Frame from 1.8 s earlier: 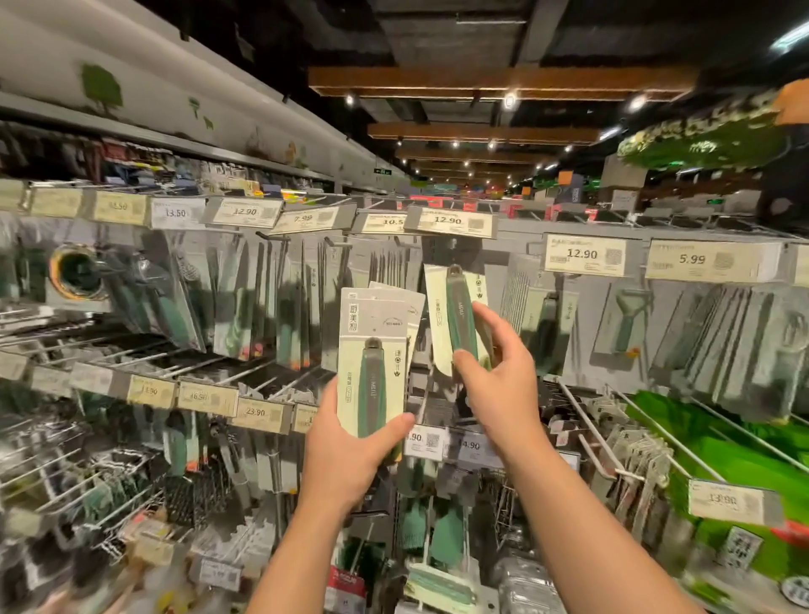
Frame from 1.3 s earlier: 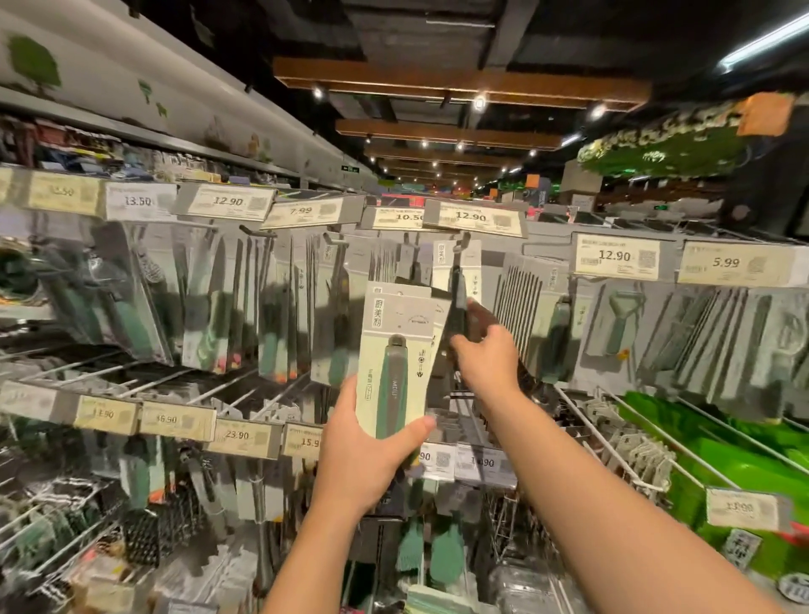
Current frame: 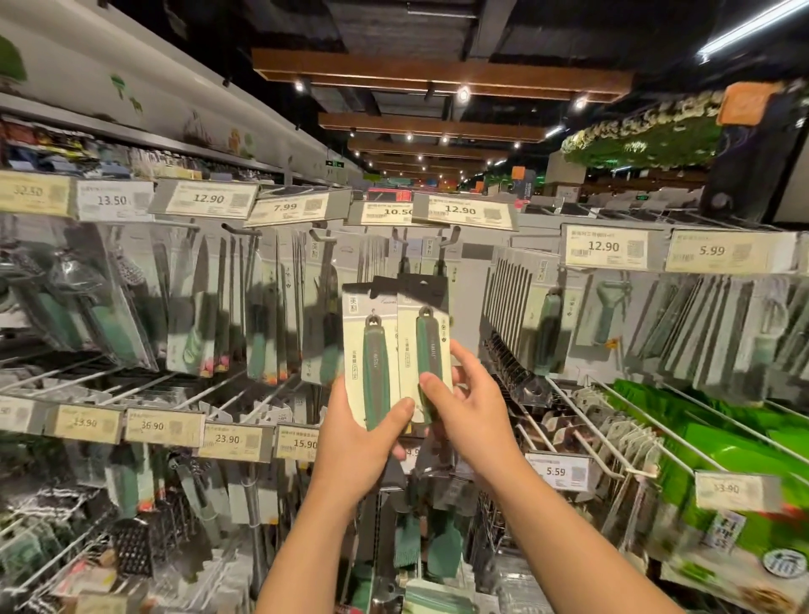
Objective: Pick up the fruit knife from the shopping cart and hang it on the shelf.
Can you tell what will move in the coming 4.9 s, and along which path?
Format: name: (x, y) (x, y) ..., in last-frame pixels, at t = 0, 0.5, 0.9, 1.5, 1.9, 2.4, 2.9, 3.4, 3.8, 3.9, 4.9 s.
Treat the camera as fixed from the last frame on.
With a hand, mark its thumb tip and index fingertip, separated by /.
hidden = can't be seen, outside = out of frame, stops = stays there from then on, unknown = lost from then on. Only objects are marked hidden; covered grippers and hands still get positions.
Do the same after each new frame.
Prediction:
carded green fruit knife: (427, 357) (468, 317) (463, 309) (447, 295) (449, 295) (449, 295) hidden hidden hidden hidden hidden
carded green fruit knife: (374, 367) (359, 364) (364, 364) (371, 361) (382, 354) (427, 350) (468, 314) (474, 312) (458, 307) (454, 302) (444, 288)
carded green fruit knife: hidden hidden hidden hidden hidden hidden (387, 356) (381, 356) (387, 345) (391, 345) (419, 328)
left hand: (410, 402)/(381, 368) (389, 393)/(364, 368) (394, 393)/(368, 368) (400, 387)/(374, 367) (409, 386)/(376, 353) (437, 408)/(398, 355) (392, 391)/(370, 358) (383, 394)/(363, 356) (391, 382)/(367, 346) (394, 382)/(370, 344) (430, 380)/(412, 334)
right hand: (424, 376)/(440, 338) (463, 343)/(479, 302) (460, 332)/(477, 292) (447, 328)/(458, 284) (419, 349)/(431, 340) (420, 383)/(437, 361) (464, 352)/(481, 315) (467, 344)/(489, 307) (451, 337)/(471, 308) (450, 333)/(466, 316) (408, 361)/(431, 334)

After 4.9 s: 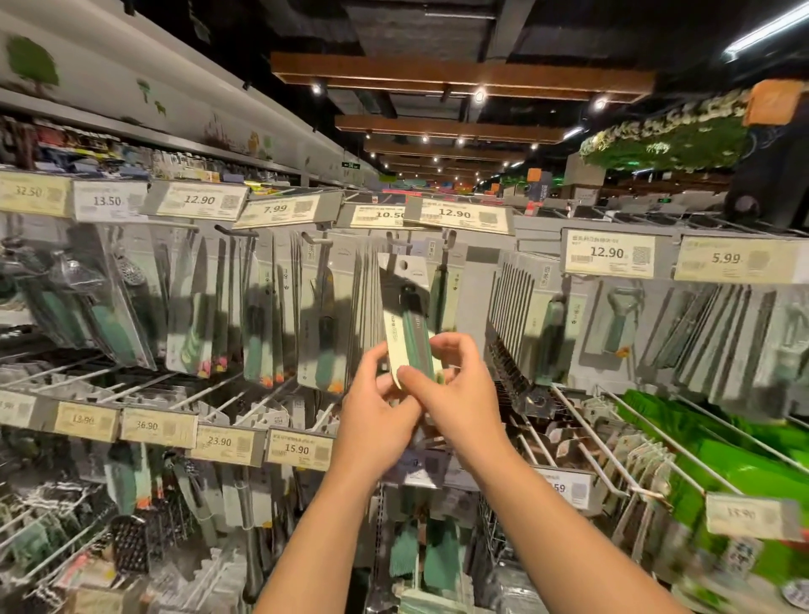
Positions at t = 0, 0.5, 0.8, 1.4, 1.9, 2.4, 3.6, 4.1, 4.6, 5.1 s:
carded green fruit knife: (415, 334) (458, 342) (459, 321) (449, 303) (443, 301) stops
left hand: (424, 388)/(406, 340) (389, 384)/(399, 354) (377, 382)/(372, 371) (388, 367)/(384, 358) (392, 357)/(384, 347) (342, 402)/(325, 373) unknown
right hand: (401, 368)/(425, 341) (450, 380)/(471, 346) (451, 350)/(474, 315) (444, 332)/(469, 321) (449, 331)/(453, 313) (397, 379)/(396, 362) unknown

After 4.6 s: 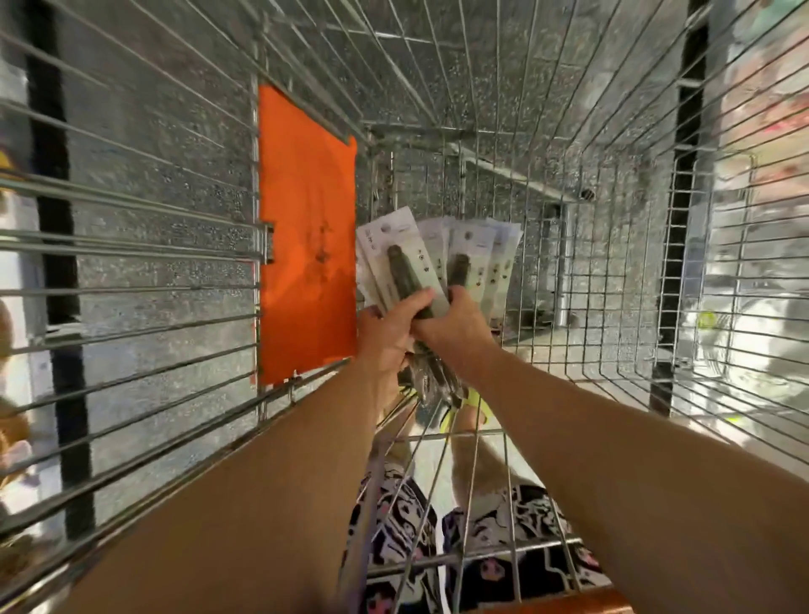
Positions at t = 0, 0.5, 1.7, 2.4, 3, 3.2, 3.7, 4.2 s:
carded green fruit knife: (404, 276) (443, 271) hidden hidden hidden hidden hidden hidden
left hand: (435, 294)/(420, 299) (431, 256)/(438, 275) unknown

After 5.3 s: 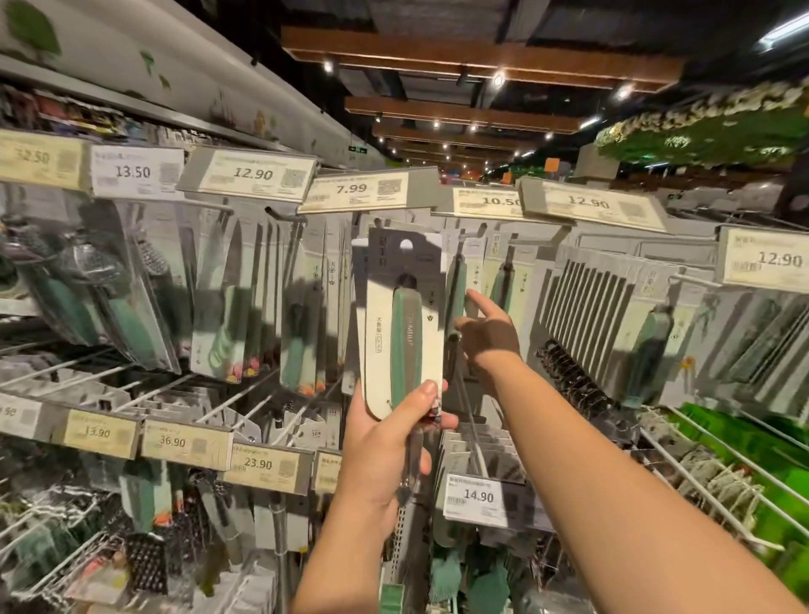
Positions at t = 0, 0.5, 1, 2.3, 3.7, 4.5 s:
carded green fruit knife: (406, 342) (406, 351) (442, 357) (476, 318) hidden hidden
carded green fruit knife: hidden hidden (392, 348) (372, 353) (427, 352) (484, 325)
left hand: (440, 392)/(412, 370) (440, 402)/(412, 376) (399, 417)/(403, 377) (358, 392)/(368, 369) (415, 391)/(404, 365) (382, 380)/(369, 350)
right hand: (464, 321)/(470, 286) (387, 405)/(428, 364) (413, 394)/(455, 371) (465, 337)/(486, 315) (423, 384)/(453, 349) (493, 344)/(507, 314)

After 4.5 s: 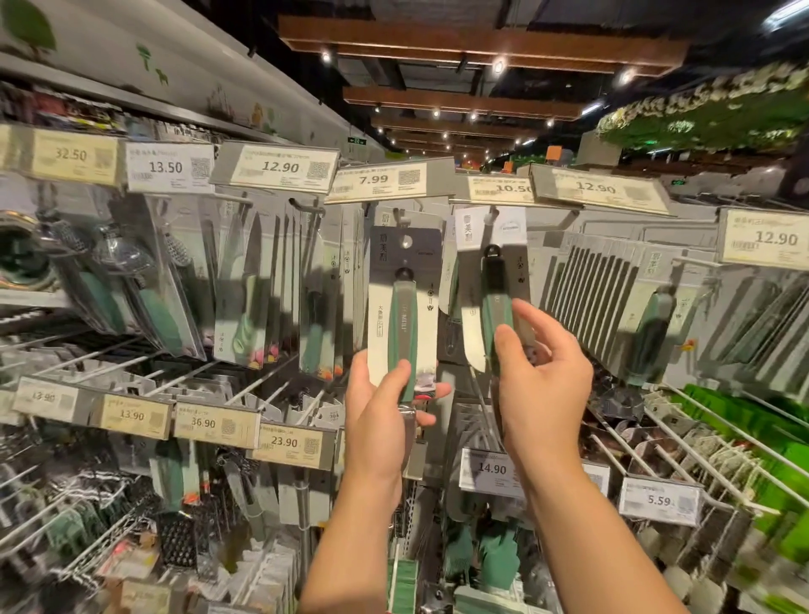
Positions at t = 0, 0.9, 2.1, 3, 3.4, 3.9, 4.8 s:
carded green fruit knife: (497, 306) (472, 272) hidden hidden hidden hidden hidden
carded green fruit knife: (403, 329) (430, 328) (471, 293) (464, 281) stops
left hand: (401, 360)/(387, 333) (438, 366)/(435, 336) (413, 367)/(408, 356) (414, 384)/(392, 369) outside unknown
right hand: (505, 324)/(519, 295) (444, 344)/(461, 323) (477, 317)/(483, 284) (452, 340)/(450, 325) outside unknown

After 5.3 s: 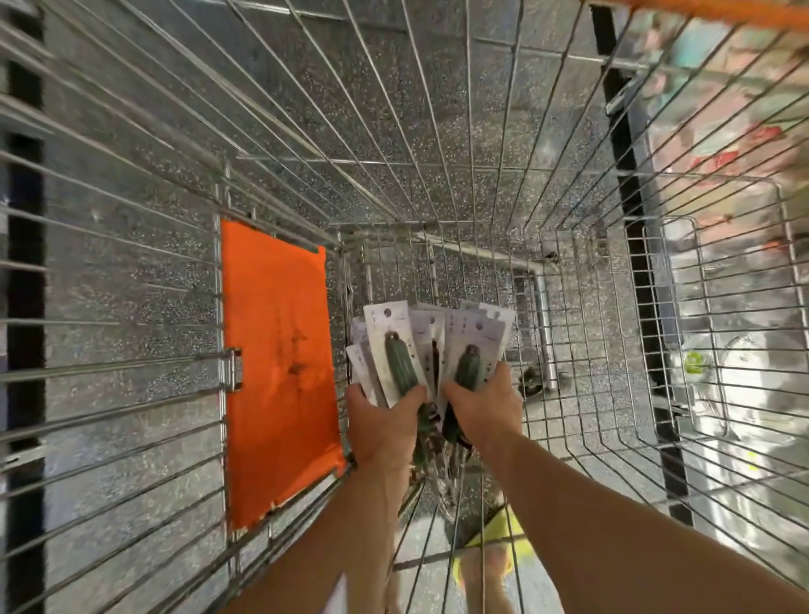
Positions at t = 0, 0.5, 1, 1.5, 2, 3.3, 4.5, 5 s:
carded green fruit knife: (465, 377) (523, 364) outside hidden hidden hidden hidden hidden
bunch of carded green fruit knives: (399, 367) (419, 336) (699, 250) hidden hidden hidden hidden hidden
left hand: (425, 383)/(379, 379) (438, 343)/(415, 334) (747, 305)/(646, 264) unknown
right hand: (445, 384)/(477, 372) (501, 355)/(502, 350) outside unknown

